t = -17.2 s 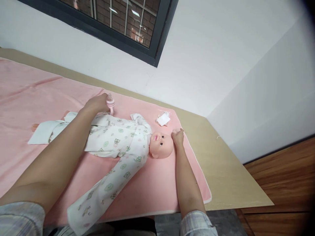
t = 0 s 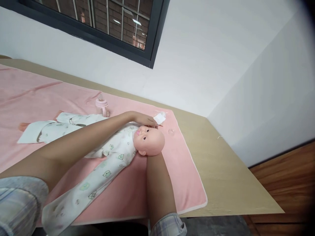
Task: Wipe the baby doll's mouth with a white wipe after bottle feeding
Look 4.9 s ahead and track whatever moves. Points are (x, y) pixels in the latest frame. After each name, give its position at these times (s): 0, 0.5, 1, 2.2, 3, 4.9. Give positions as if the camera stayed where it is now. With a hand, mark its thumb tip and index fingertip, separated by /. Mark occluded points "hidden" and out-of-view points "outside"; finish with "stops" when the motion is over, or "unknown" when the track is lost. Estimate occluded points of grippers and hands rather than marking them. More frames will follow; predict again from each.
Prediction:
white wipe: (159, 119) (159, 119) (159, 119) (156, 118) (149, 117) (136, 140)

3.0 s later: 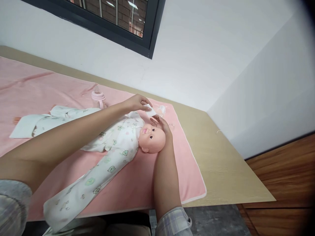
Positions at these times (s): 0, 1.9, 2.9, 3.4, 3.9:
white wipe: (149, 111) (137, 134) (138, 130) stops
left hand: (152, 111)/(152, 108) (140, 131)/(144, 131) (142, 126)/(145, 128) (144, 126)/(149, 127) (145, 127)/(148, 128)

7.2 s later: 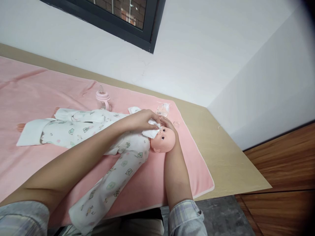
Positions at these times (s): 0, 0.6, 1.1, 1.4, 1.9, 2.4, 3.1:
white wipe: (152, 131) (153, 130) (149, 122) (145, 111) (144, 108) (152, 107) (161, 110)
left hand: (158, 127)/(159, 129) (159, 127)/(160, 127) (155, 118)/(157, 117) (146, 109)/(150, 103) (144, 107)/(145, 95) (149, 102)/(145, 95) (126, 84)/(122, 81)

